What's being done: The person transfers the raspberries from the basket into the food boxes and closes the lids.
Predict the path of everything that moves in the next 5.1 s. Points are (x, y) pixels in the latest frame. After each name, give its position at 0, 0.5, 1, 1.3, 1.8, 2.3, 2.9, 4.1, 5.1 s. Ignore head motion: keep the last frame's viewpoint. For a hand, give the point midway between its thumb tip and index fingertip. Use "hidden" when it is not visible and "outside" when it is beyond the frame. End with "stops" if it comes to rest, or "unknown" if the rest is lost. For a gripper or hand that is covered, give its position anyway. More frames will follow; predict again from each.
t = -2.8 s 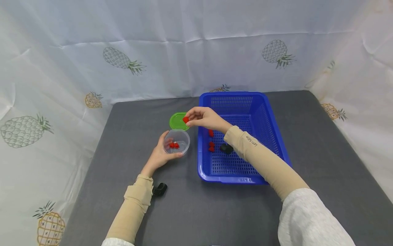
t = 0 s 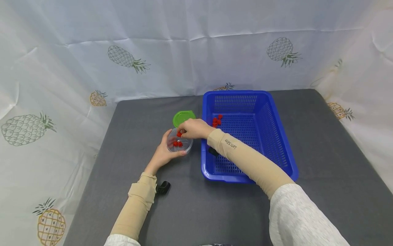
red raspberry: (179, 134) (179, 134) (184, 143) stops
right hand: (178, 136) (179, 135) (178, 134) (178, 135) (177, 136) (176, 133) (186, 124) (214, 114) (220, 121)

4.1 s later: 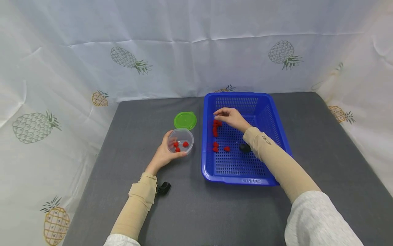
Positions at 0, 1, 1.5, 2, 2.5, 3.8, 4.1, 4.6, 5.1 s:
red raspberry: (220, 124) (220, 124) (220, 124) (219, 125) (220, 123) (218, 112) (210, 112) (199, 115) (189, 120)
right hand: (215, 116) (221, 123) (220, 125) (220, 127) (220, 126) (218, 113) (209, 113) (198, 116) (188, 121)

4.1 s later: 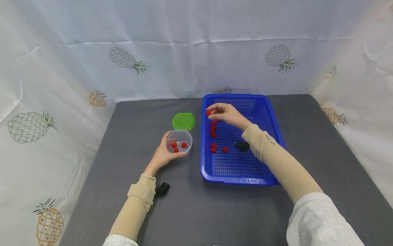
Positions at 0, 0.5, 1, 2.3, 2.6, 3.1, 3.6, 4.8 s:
red raspberry: (209, 113) (198, 116) (188, 120) (176, 126) (175, 128) (176, 133) (177, 135) (178, 138)
right hand: (208, 113) (197, 116) (187, 122) (174, 128) (173, 131) (174, 136) (175, 137) (178, 139)

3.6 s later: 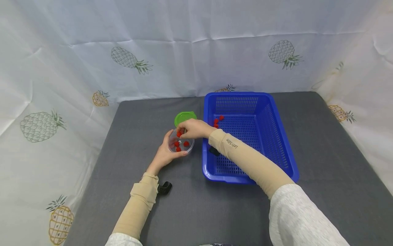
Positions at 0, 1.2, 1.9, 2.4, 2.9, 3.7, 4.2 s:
red raspberry: (179, 134) (180, 137) (181, 142) stops
right hand: (177, 137) (180, 138) (179, 138) (178, 137) (178, 130) (206, 110) (215, 109)

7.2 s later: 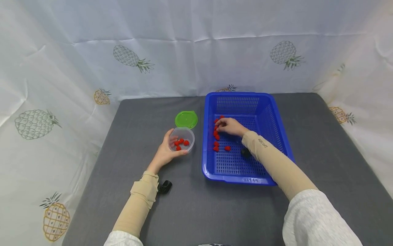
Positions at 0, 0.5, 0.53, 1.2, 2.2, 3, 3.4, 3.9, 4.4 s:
red raspberry: (217, 127) (215, 125) (215, 125) (215, 114) (196, 112) (179, 123) (176, 129) (176, 134) (178, 138)
right hand: (217, 128) (215, 126) (215, 126) (215, 114) (195, 111) (177, 124) (175, 130) (175, 136) (177, 140)

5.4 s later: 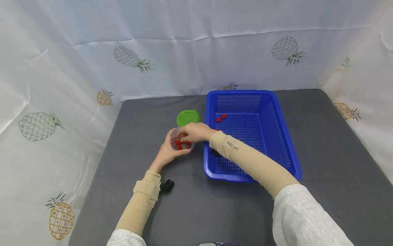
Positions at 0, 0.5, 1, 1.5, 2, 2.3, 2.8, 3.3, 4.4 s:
right hand: (178, 141) (177, 139) (176, 136) (179, 127) (195, 115) (207, 106) (217, 103) (219, 110) (218, 122)

